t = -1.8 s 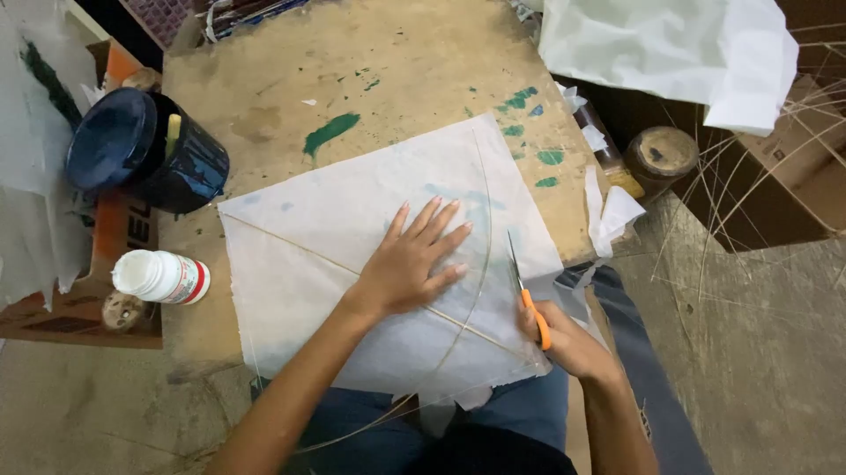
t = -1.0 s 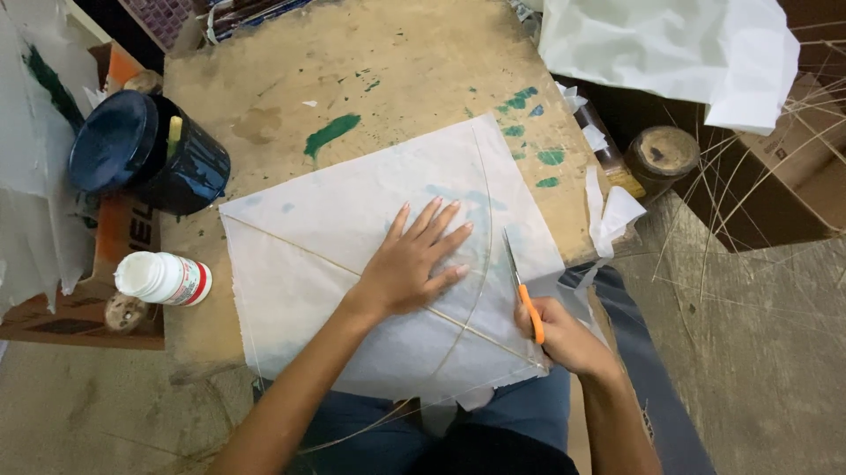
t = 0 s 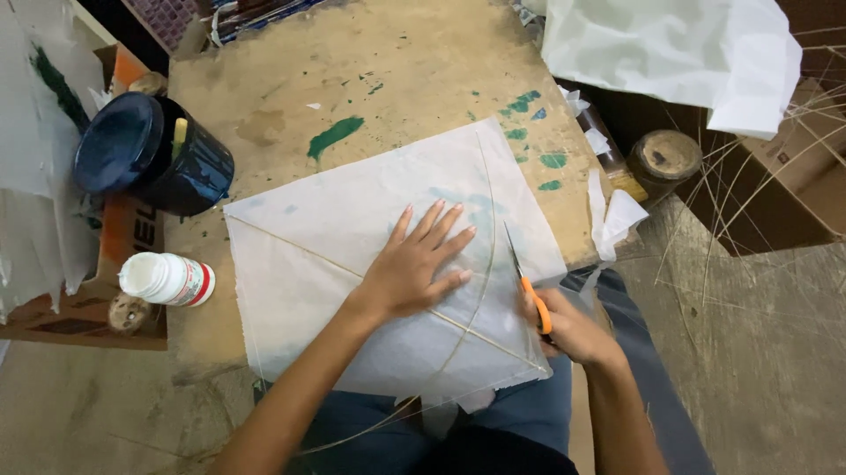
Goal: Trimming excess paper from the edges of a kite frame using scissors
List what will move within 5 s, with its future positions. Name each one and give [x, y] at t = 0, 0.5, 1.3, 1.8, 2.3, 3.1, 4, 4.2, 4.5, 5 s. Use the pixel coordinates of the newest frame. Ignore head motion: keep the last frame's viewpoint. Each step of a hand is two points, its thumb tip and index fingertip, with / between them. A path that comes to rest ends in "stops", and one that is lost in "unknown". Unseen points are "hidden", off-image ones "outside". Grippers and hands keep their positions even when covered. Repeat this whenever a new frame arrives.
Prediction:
orange-handled scissors: [525, 281] [526, 286] [529, 302] [527, 299] [524, 301] [524, 301] [521, 294] [522, 289] [519, 289] [515, 283]
white paper kite with stick frame: [393, 268] [391, 271] [391, 279] [390, 283] stops
left hand: [471, 274]/[476, 231] [471, 282]/[477, 235] [465, 273]/[472, 225] [462, 281]/[460, 218] stops
right hand: [516, 296]/[532, 327] [515, 299]/[528, 334] [522, 318]/[541, 352] [518, 314]/[538, 348] [518, 316]/[539, 347] [517, 316]/[536, 345] [511, 308]/[528, 344] [512, 302]/[525, 341] [510, 305]/[523, 339] [503, 301]/[518, 334]

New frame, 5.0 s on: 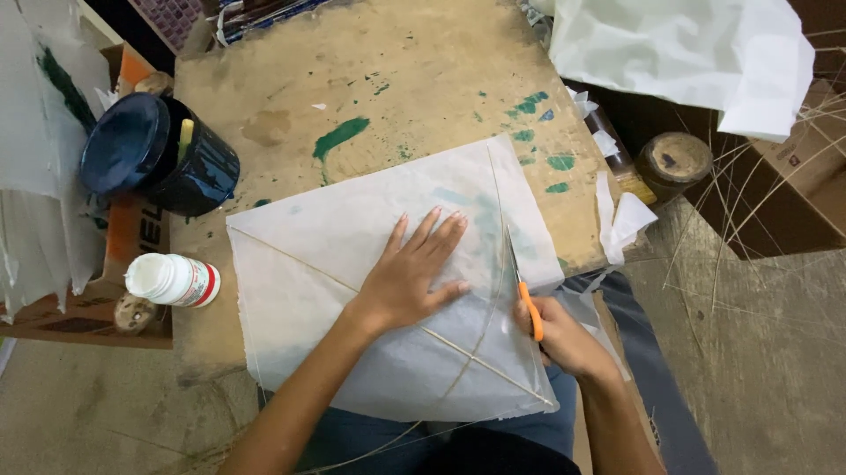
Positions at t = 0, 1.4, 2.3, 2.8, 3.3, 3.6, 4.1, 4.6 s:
orange-handled scissors: [522, 286] [531, 298] [525, 308] [523, 306] [525, 306] [525, 306] [522, 300] [521, 292]
white paper kite with stick frame: [394, 289] [394, 298] [394, 311] stops
right hand: [509, 304]/[524, 337] [528, 313]/[540, 351] [512, 324]/[532, 355] [512, 320]/[531, 352] [520, 320]/[533, 359] [517, 320]/[536, 356] [513, 314]/[528, 349] [508, 304]/[520, 340]

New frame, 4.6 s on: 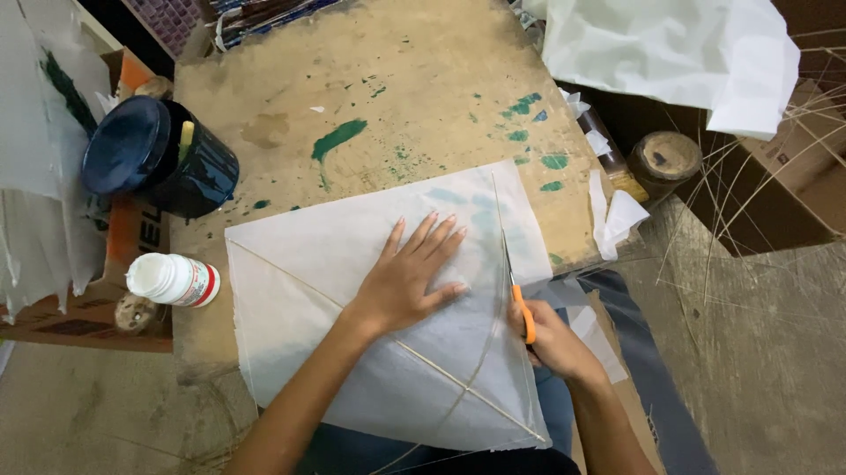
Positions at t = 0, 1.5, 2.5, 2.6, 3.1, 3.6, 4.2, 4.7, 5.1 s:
left hand: [467, 286]/[465, 233] [466, 298]/[466, 242] [482, 279]/[498, 241] [476, 270]/[505, 237] [482, 271]/[496, 238] [481, 273]/[497, 239] [477, 270]/[498, 236] [470, 267]/[486, 240] [477, 282]/[486, 244]
right hand: [504, 301]/[517, 336] [515, 303]/[521, 342] [515, 315]/[529, 363] [521, 315]/[533, 355] [511, 317]/[528, 353] [495, 322]/[527, 345] [502, 319]/[523, 345] [505, 313]/[523, 341] [511, 300]/[525, 334]

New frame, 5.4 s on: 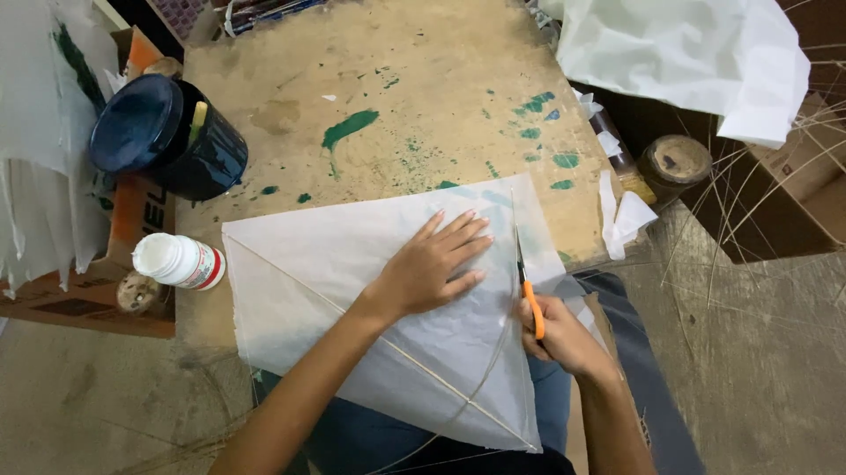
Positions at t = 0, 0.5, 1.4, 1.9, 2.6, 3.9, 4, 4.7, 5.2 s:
white paper kite with stick frame: [393, 310] [389, 310] [387, 306] [384, 304] [382, 301] [395, 327] stops
left hand: [484, 274]/[496, 240] [485, 281]/[496, 245] [485, 286]/[497, 247] [482, 294]/[497, 254] [480, 292]/[489, 253] [463, 261]/[453, 218] stops

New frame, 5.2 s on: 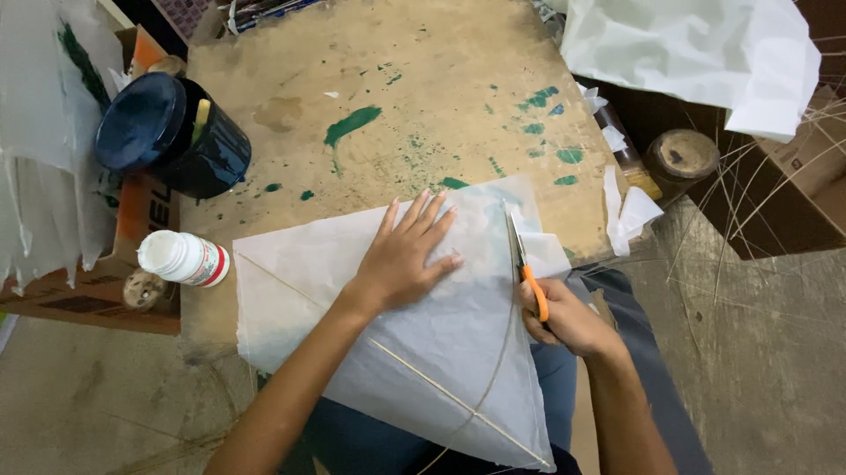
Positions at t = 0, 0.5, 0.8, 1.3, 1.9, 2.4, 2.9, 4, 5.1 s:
white paper kite with stick frame: [395, 322] [396, 324] [395, 329] [394, 330] [394, 332] [392, 332] [392, 332] [391, 339] [390, 342]
left hand: [464, 258]/[457, 211] [465, 269]/[457, 221] [465, 279]/[459, 229] [463, 276]/[459, 230] [464, 279]/[459, 234] [463, 275]/[460, 227] [464, 277]/[459, 229] [464, 288]/[460, 239] [464, 298]/[463, 249]

